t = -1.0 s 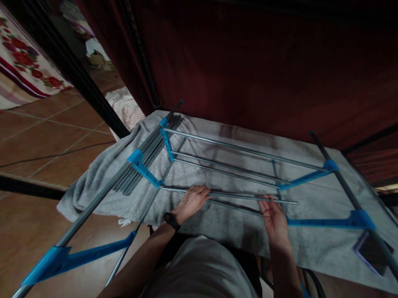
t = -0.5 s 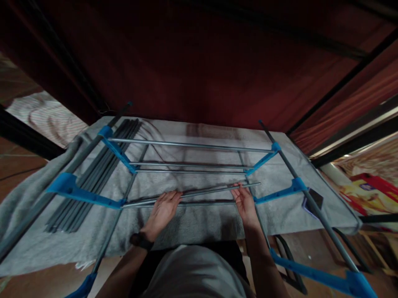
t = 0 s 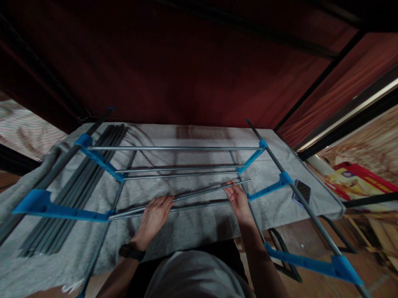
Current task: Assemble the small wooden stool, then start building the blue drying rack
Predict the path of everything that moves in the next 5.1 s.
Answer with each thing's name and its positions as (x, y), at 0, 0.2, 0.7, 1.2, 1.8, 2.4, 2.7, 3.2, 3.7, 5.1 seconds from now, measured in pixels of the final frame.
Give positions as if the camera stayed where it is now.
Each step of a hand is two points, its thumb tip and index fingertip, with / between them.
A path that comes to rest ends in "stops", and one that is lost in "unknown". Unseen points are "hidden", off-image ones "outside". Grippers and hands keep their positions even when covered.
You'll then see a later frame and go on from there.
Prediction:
gray metal rod: (187, 196) (186, 196) (187, 195) (187, 194) (188, 191) (187, 191) (187, 189) (189, 187) (188, 187) (190, 169)
left hand: (172, 204)/(174, 199) (172, 205)/(173, 200) (170, 206)/(172, 200) (170, 205)/(171, 201) (171, 203)/(171, 198) (166, 204)/(165, 200) (164, 204)/(164, 200) (166, 203)/(166, 199) (166, 201)/(166, 197) (157, 177)/(158, 174)
right hand: (233, 185)/(234, 183) (234, 184)/(234, 183) (235, 182)/(235, 181) (235, 176)/(236, 178) (235, 168)/(235, 169) (235, 168)/(238, 172) (233, 168)/(235, 170) (233, 166)/(234, 164) stops

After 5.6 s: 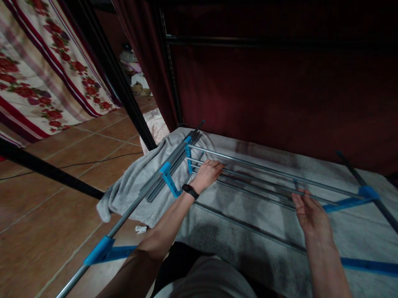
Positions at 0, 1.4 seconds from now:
left hand: (222, 172)/(223, 170) (212, 168)/(216, 163)
right hand: (303, 196)/(309, 200) (289, 191)/(294, 193)

